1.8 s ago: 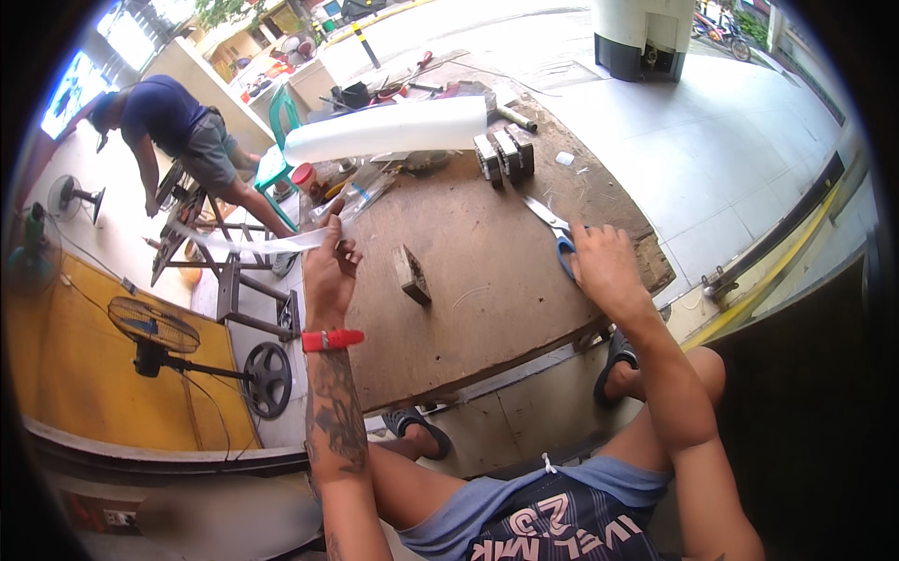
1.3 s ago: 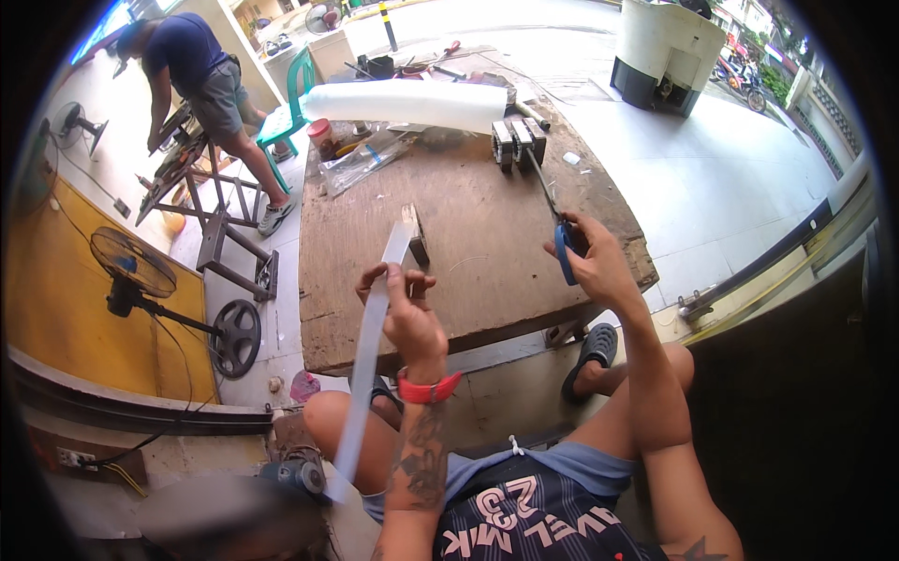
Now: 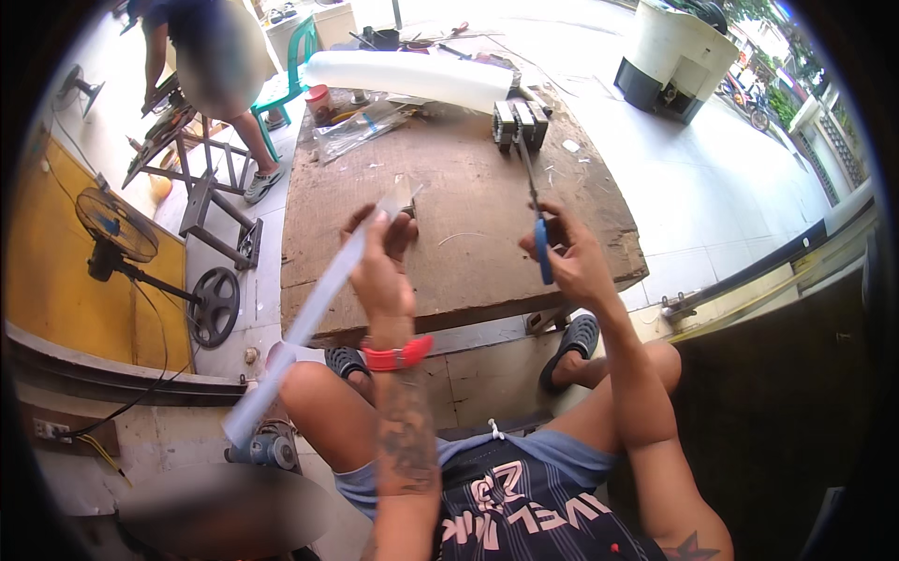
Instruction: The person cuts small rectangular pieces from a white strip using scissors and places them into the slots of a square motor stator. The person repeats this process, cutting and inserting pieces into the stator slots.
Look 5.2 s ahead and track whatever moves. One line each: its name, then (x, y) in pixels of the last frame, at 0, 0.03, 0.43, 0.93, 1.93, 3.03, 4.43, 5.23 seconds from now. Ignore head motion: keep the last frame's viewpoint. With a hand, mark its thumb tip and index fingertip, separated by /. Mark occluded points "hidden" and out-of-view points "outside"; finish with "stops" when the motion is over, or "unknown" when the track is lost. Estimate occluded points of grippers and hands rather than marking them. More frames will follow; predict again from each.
blue-handled scissors: (538, 215) (535, 225) (493, 312) (473, 319) stops
long white strip: (317, 303) (309, 285) (307, 283) (320, 296) (322, 304) (322, 302) (316, 307) (331, 299)
left hand: (380, 218)/(370, 210) (373, 212)/(365, 202) (396, 246)/(398, 233) (412, 255)/(413, 244) (413, 256)/(401, 245) (422, 262)/(412, 251) stops
right hand: (524, 240)/(532, 210) (517, 246)/(524, 215) (471, 336)/(483, 323) (451, 337)/(464, 324) stops

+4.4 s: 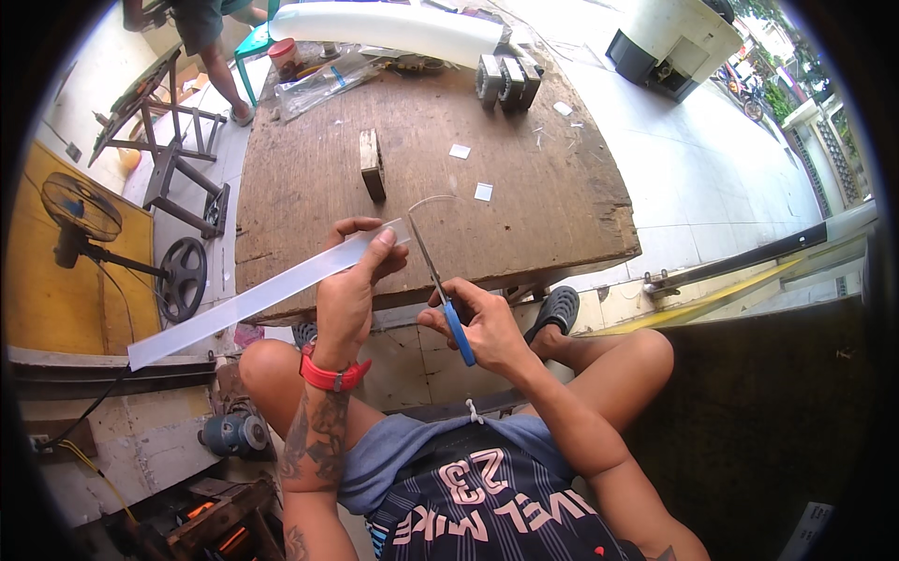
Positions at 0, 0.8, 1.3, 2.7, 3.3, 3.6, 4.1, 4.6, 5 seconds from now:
long white strip: (270, 292) (286, 282) (289, 278) (284, 281) (303, 273) (291, 280) (311, 269) (299, 270) (320, 268)

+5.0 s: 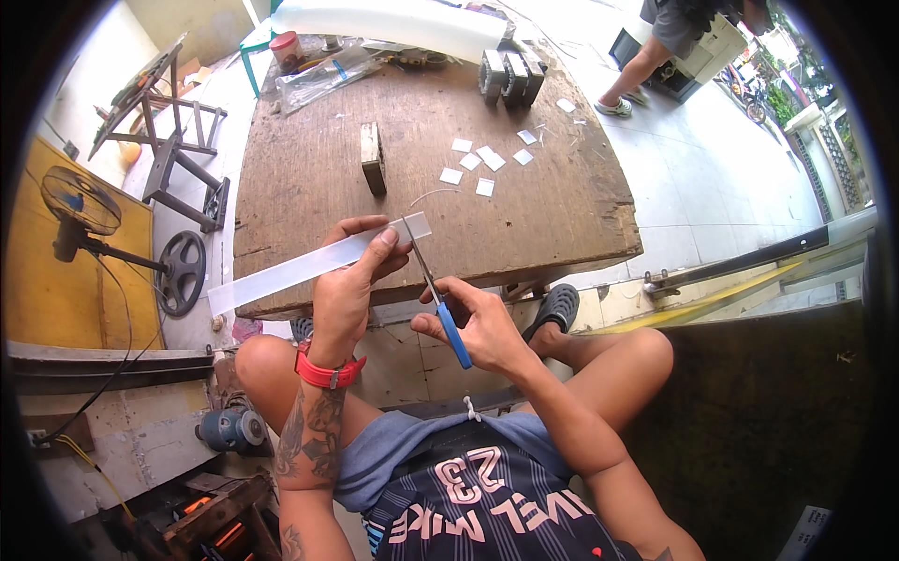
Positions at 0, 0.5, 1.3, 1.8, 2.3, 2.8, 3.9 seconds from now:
long white strip: (319, 262) (320, 259) (317, 263) (337, 257) (336, 253) (338, 257) (343, 246)
left hand: (385, 235)/(380, 219) (377, 230)/(372, 218) (375, 227)/(371, 217) (385, 235)/(379, 221) (376, 231)/(370, 219) (387, 236)/(379, 222) (365, 228)/(361, 216)

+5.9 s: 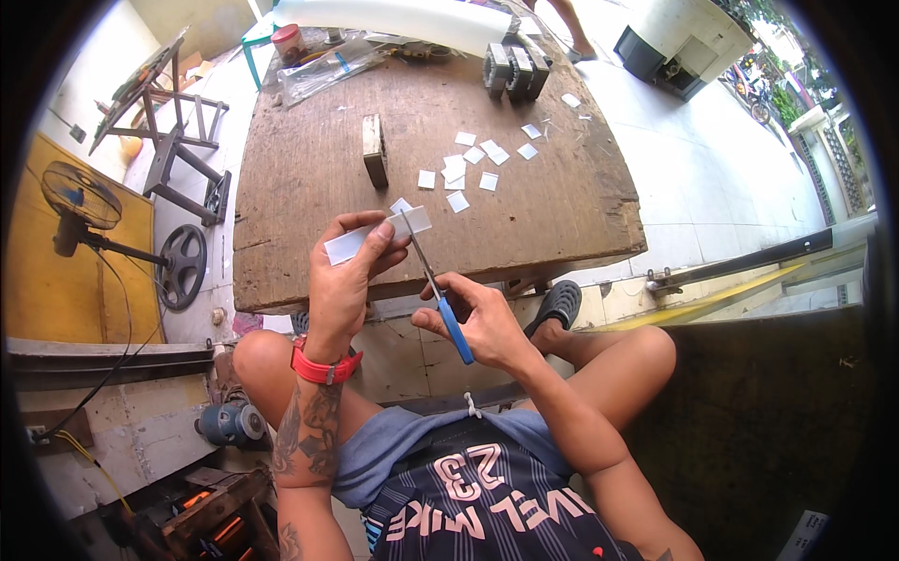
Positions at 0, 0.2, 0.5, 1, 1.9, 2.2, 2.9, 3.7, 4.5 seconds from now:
blue-handled scissors: (438, 295) (440, 295) (445, 287) (437, 295) (613, 190) (609, 181) stops
long white strip: (377, 236) (369, 236) (357, 236) (383, 236) (338, 225) hidden hidden (317, 229) (317, 229)
square slotted motor stator: (375, 151) (375, 151) (375, 151) (375, 151) (375, 151) (375, 151) (371, 204) (372, 225) (369, 222)
small white rectangular piece: (531, 130) (531, 130) (531, 130) (531, 130) (531, 130) (531, 130) (428, 192) (404, 206) hidden
small white rectangular piece: (528, 150) (528, 150) (528, 150) (528, 150) (528, 150) (528, 150) (528, 150) (528, 150) (449, 276)
right hand: (412, 322)/(431, 299) (411, 321)/(430, 298) (415, 314)/(430, 295) (410, 323)/(428, 299) (604, 202)/(611, 185) (547, 147)/(551, 139) (445, 216)/(442, 180) (413, 238)/(408, 212) (458, 279)/(460, 262)

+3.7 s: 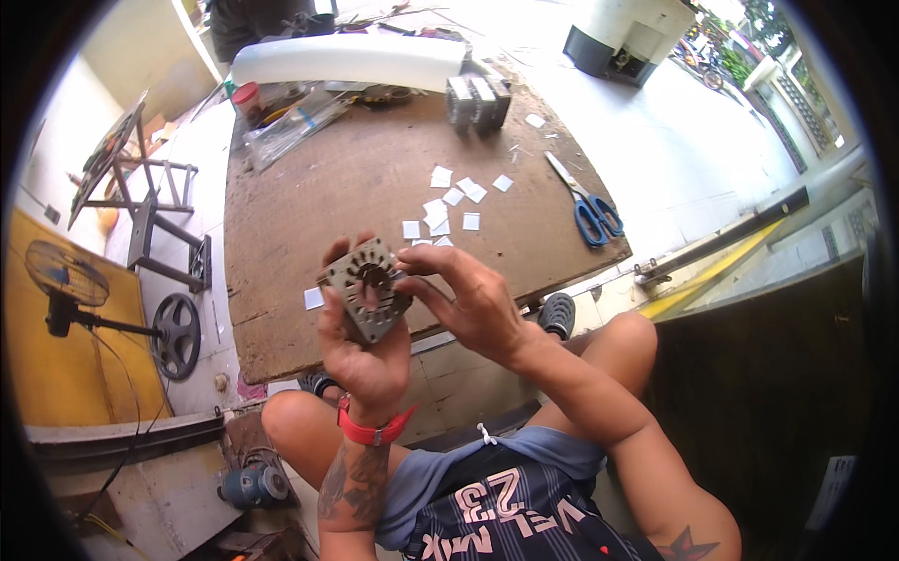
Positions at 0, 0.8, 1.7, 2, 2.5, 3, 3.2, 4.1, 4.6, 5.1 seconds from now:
square slotted motor stator: (368, 289) (363, 283) (372, 293) (349, 284) (360, 279) (364, 284) (360, 285) (353, 284) (366, 292) (356, 292)
small white rectangular piece: (503, 182) (450, 322) (397, 266) hidden hidden hidden hidden hidden hidden hidden
small white rectangular piece: (476, 194) (476, 194) (476, 194) (469, 199) (455, 209) (392, 266) (375, 263) hidden hidden hidden
small white rectangular piece: (466, 185) (466, 185) (466, 185) (466, 185) (466, 185) (466, 185) (466, 185) (400, 268) (396, 270) (386, 269)
left hand: (314, 293)/(337, 240) (294, 275)/(337, 239) (311, 293)/(346, 250) (286, 290)/(324, 248) (302, 283)/(342, 235) (313, 296)/(332, 236) (308, 299)/(332, 238) (309, 295)/(321, 240) (324, 301)/(336, 243) (304, 298)/(325, 246)
right hand: (409, 294)/(401, 271) (457, 323)/(456, 306) (419, 296)/(403, 272) (450, 222)/(459, 204) (454, 216)/(451, 199) (407, 290)/(394, 272) (402, 293)/(391, 271) (410, 276)/(402, 242) (404, 284)/(397, 262) (387, 305)/(382, 278)

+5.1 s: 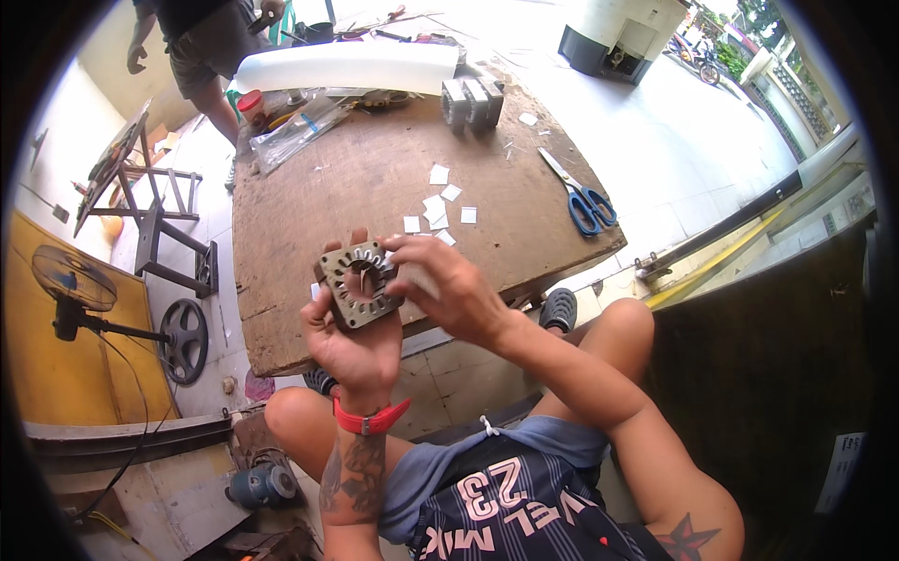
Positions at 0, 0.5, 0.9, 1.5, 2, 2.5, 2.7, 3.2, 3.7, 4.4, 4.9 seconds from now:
square slotted motor stator: (360, 283) (333, 273) (374, 281) (372, 288) (335, 279) (357, 270) (369, 273) (375, 280) (342, 279) (339, 268) (373, 273)
small white rectangular piece: (469, 215) (469, 265) (417, 273) (392, 274) hidden hidden hidden hidden hidden hidden hidden
small white rectangular piece: (451, 192) (451, 192) (451, 192) (451, 192) (451, 192) (448, 305) (429, 273) (402, 268) hidden hidden hidden
small white rectangular piece: (445, 237) (445, 237) (445, 237) (445, 237) (445, 237) (445, 237) (445, 237) (445, 237) (437, 264) (426, 298) (411, 260)
left hand: (311, 289)/(330, 241) (274, 275)/(322, 231) (315, 277)/(354, 228) (330, 283)/(352, 234) (274, 283)/(313, 234) (290, 269)/(335, 223) (306, 269)/(345, 224) (316, 279)/(348, 227) (282, 285)/(319, 238) (282, 277)/(317, 233) (325, 278)/(342, 225)
right hand: (390, 294)/(384, 269) (463, 299)/(474, 272) (425, 283)/(414, 256) (419, 288)/(402, 272) (439, 206)/(447, 190) (456, 308)/(459, 298) (442, 286)/(436, 270) (417, 286)/(410, 269) (412, 277)/(415, 251) (440, 324)/(438, 303) (423, 273)/(416, 248)

